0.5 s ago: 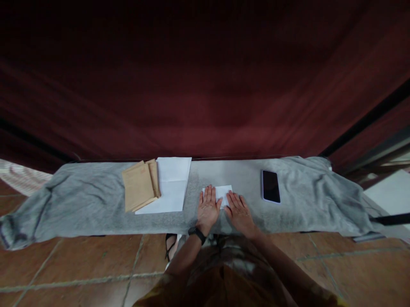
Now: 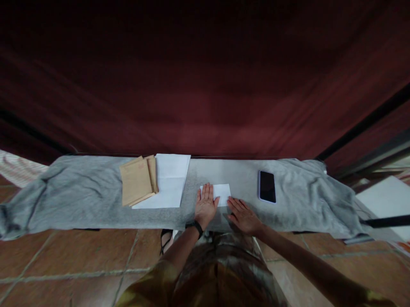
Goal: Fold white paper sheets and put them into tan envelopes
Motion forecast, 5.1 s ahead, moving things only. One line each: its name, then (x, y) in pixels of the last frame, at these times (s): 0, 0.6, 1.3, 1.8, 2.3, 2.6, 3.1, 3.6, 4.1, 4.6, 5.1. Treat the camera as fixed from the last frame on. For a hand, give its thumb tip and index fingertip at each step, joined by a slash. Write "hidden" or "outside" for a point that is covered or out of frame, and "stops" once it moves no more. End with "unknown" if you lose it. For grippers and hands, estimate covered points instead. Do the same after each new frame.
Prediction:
left hand: (218, 198)/(212, 187) (214, 198)/(212, 187) (206, 198)/(202, 187) (207, 198)/(203, 187) (213, 203)/(210, 191) (224, 216)/(221, 201) (223, 217)/(220, 201) (220, 215)/(219, 200) (210, 200)/(206, 189) (217, 200)/(217, 188) (213, 198)/(213, 186)
right hand: (230, 216)/(227, 203) (220, 199)/(219, 188) (220, 196)/(224, 186) (219, 198)/(221, 187) (223, 200)/(227, 188) (225, 201)/(226, 189) (224, 212)/(220, 201) (223, 212)/(223, 199) (224, 211)/(226, 197) (223, 204)/(221, 193) (219, 197)/(220, 187)

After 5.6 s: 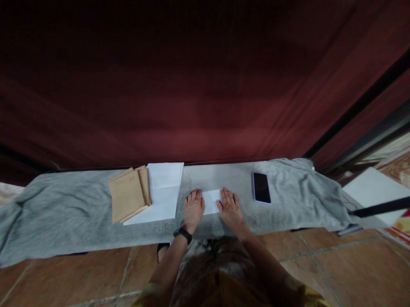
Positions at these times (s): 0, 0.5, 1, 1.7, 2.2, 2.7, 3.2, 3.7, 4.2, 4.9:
left hand: (201, 199)/(202, 191) (196, 197)/(196, 200) (194, 197)/(194, 194) (198, 204)/(201, 195) (223, 208)/(221, 196) (214, 207)/(210, 195) (217, 205)/(212, 194) (228, 201)/(225, 192) (228, 208)/(229, 197) (230, 222)/(231, 209)
right hand: (218, 203)/(220, 192) (216, 210)/(215, 196) (223, 200)/(216, 193) (226, 201)/(226, 192) (228, 205)/(225, 196) (221, 204)/(219, 196) (224, 208)/(222, 197) (228, 208)/(222, 200) (233, 207)/(226, 205) (228, 207)/(222, 202)

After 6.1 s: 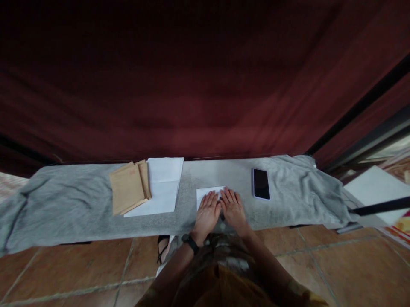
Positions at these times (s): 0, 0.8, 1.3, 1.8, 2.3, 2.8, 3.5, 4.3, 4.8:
left hand: (219, 205)/(218, 196) (208, 200)/(203, 188) (206, 200)/(203, 189) (207, 200)/(204, 189) (207, 200)/(203, 189) (207, 200)/(203, 189) (228, 199)/(225, 188) (211, 195)/(210, 186) (206, 196)/(208, 198)
right hand: (223, 203)/(220, 193) (221, 203)/(222, 191) (213, 199)/(215, 188) (218, 204)/(221, 191) (221, 210)/(224, 196) (225, 217)/(226, 203) stops

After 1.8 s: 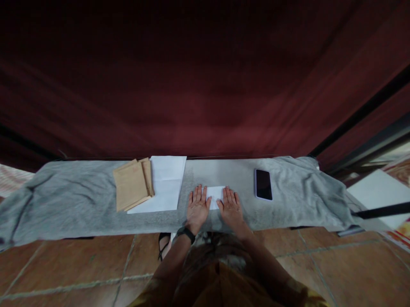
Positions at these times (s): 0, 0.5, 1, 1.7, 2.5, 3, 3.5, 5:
left hand: (209, 199)/(206, 187) (209, 199)/(206, 188) (209, 199)/(205, 188) (230, 198)/(227, 187) (213, 194)/(212, 185) (208, 195)/(210, 196) (204, 187)/(207, 189) (221, 208)/(220, 196)
right hand: (220, 203)/(223, 190) (223, 209)/(226, 195) (227, 216)/(228, 202) stops

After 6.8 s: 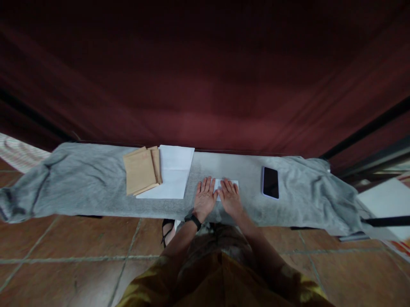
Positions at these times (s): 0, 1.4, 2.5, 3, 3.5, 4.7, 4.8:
left hand: (216, 192)/(214, 180) (216, 191)/(210, 179) (224, 202)/(218, 189) (219, 203)/(219, 189) (220, 203)/(217, 190) (219, 202)/(210, 189) (222, 200)/(215, 186)
right hand: (220, 191)/(221, 182) (233, 195)/(236, 184) (233, 196)/(236, 185) (223, 206)/(220, 194) (226, 202)/(225, 190) (232, 199)/(236, 188) (232, 199)/(236, 188)

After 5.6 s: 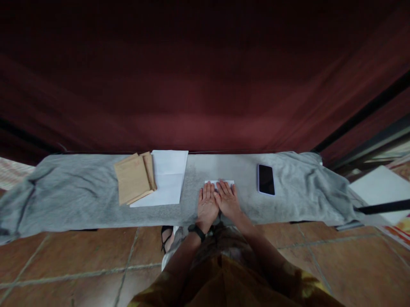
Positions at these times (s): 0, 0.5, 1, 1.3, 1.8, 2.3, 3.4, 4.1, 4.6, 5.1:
left hand: (214, 197)/(213, 185) (214, 196)/(214, 184) (215, 194)/(213, 182) (216, 193)/(212, 182) (216, 192)/(212, 181) (216, 192)/(209, 181) (216, 194)/(209, 183) (222, 198)/(216, 185) (222, 199)/(219, 186) (202, 189)/(195, 178)
right hand: (217, 195)/(216, 185) (218, 194)/(216, 185) (218, 193)/(218, 184) (221, 193)/(221, 183) (225, 192)/(226, 182) (227, 192)/(229, 182) (231, 194)/(234, 184) (231, 194)/(234, 182) (226, 198)/(224, 188) (228, 197)/(227, 186)

